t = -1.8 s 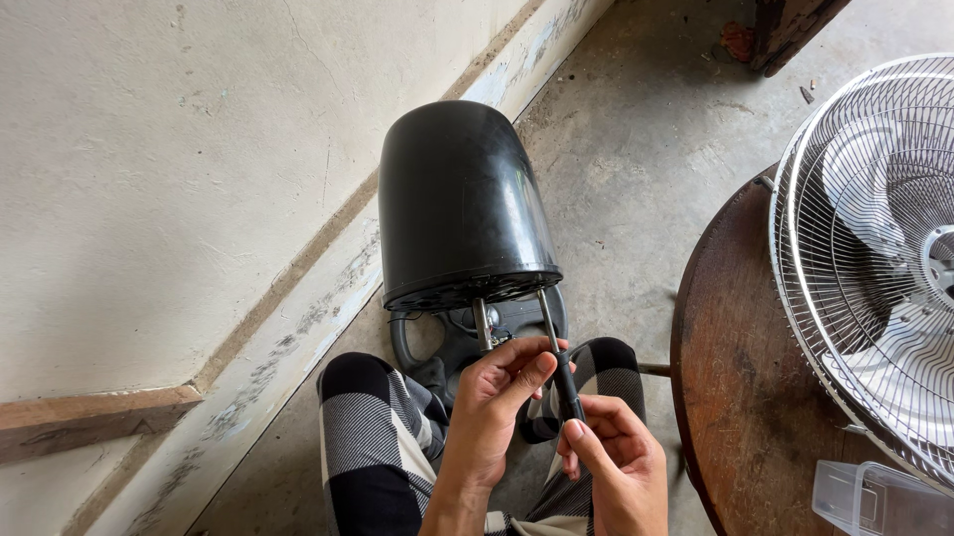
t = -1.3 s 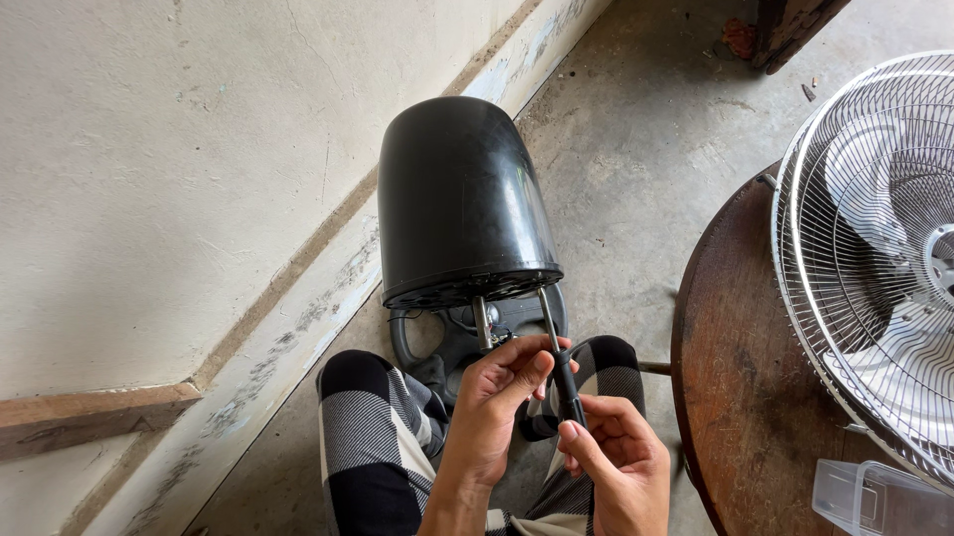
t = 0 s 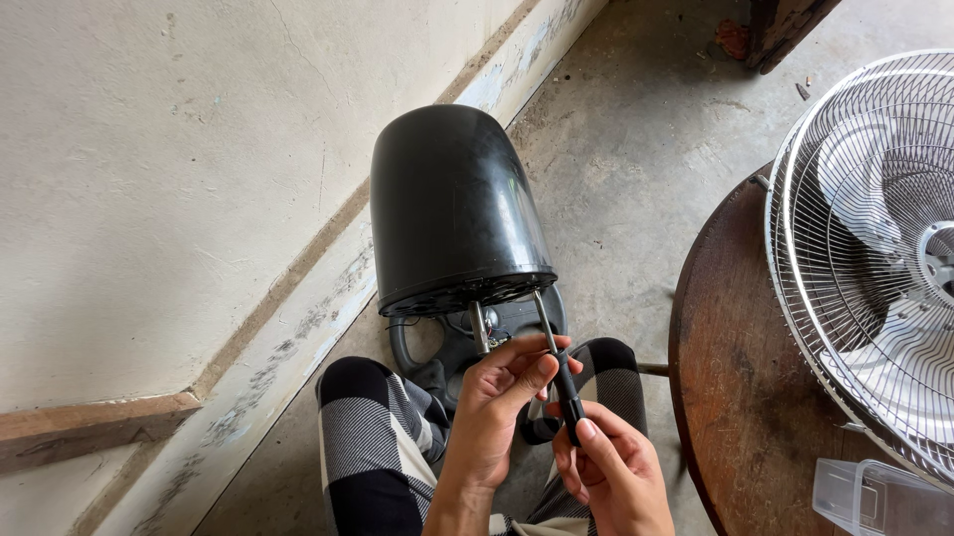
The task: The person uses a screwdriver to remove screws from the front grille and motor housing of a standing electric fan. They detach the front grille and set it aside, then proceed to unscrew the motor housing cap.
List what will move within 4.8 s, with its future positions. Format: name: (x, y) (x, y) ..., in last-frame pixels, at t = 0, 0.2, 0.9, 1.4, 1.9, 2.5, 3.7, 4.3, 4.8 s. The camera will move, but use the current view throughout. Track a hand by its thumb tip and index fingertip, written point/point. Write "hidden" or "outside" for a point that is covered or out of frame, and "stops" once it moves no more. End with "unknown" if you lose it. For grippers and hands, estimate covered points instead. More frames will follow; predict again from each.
left hand: (552, 359)/(565, 342) (553, 356)/(564, 341) (547, 353)/(561, 347) (532, 358)/(551, 354) (550, 364)/(553, 348) stops
right hand: (586, 417)/(553, 407) (581, 421)/(555, 404) (569, 425)/(555, 400) (556, 432)/(546, 406) (561, 428)/(553, 403) (564, 434)/(567, 401) (584, 409)/(555, 394) (583, 392)/(557, 422) (576, 394)/(556, 423)

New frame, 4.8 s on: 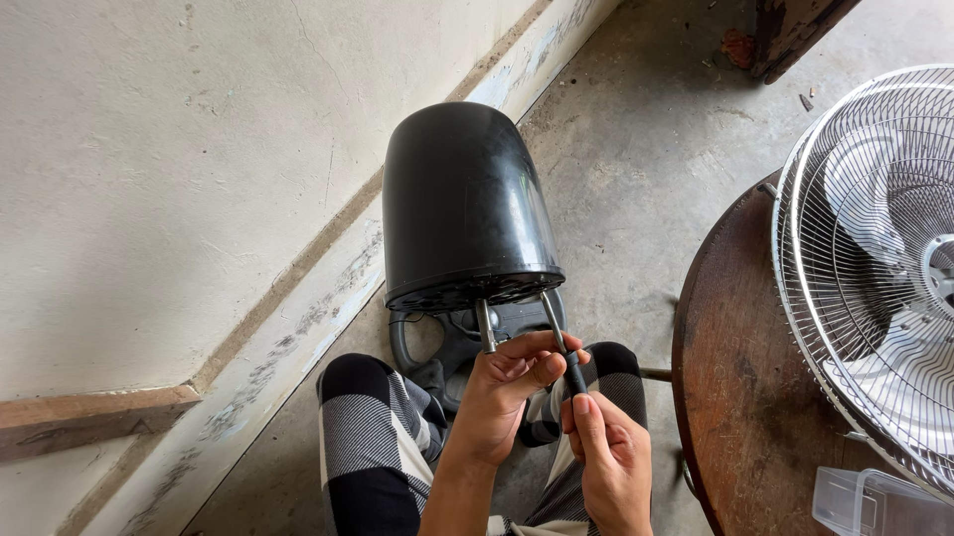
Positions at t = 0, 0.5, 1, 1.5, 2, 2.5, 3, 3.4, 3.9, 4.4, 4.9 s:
right hand: (586, 397)/(565, 426) (579, 400)/(563, 427) (574, 403)/(566, 427) (578, 401)/(563, 425) (591, 393)/(559, 425) (584, 396)/(562, 429) (577, 396)/(556, 427) (571, 399)/(553, 418) (562, 401)/(558, 397) (580, 396)/(547, 399) (582, 394)/(551, 412)

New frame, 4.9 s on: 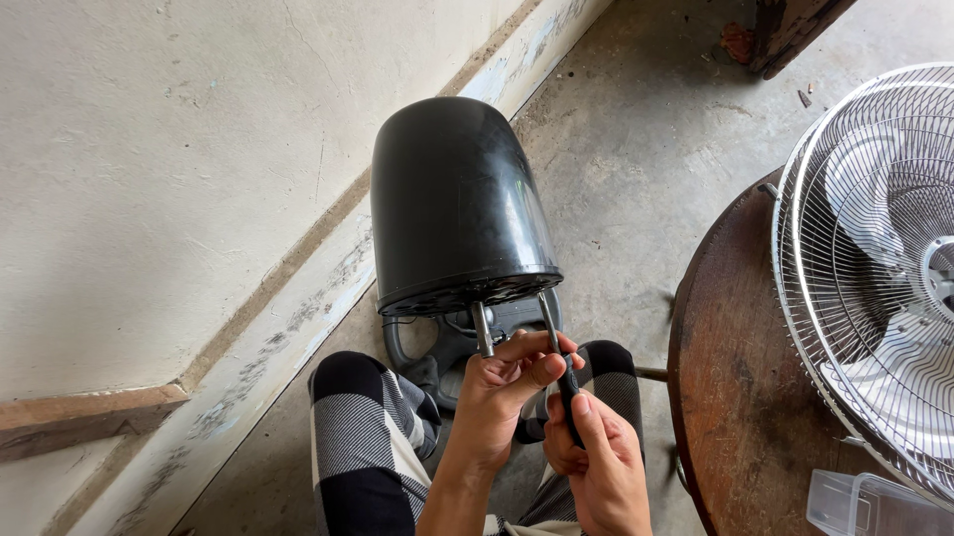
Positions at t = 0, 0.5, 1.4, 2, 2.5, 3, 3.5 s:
black-handled screwdriver: (566, 375) (564, 375) (561, 376) (549, 386) (526, 397) stops
left hand: (560, 361)/(568, 346) (555, 360)/(568, 352) (549, 360)/(567, 352) (474, 354)/(495, 363) (440, 351)/(472, 363) (532, 397)/(532, 371) (529, 389)/(538, 374)
right hand: (583, 396)/(551, 414) (578, 400)/(544, 410) (566, 405)/(545, 411) (565, 407)/(525, 407) (537, 428)/(501, 420) (537, 428)/(507, 421) (534, 430)/(511, 417)

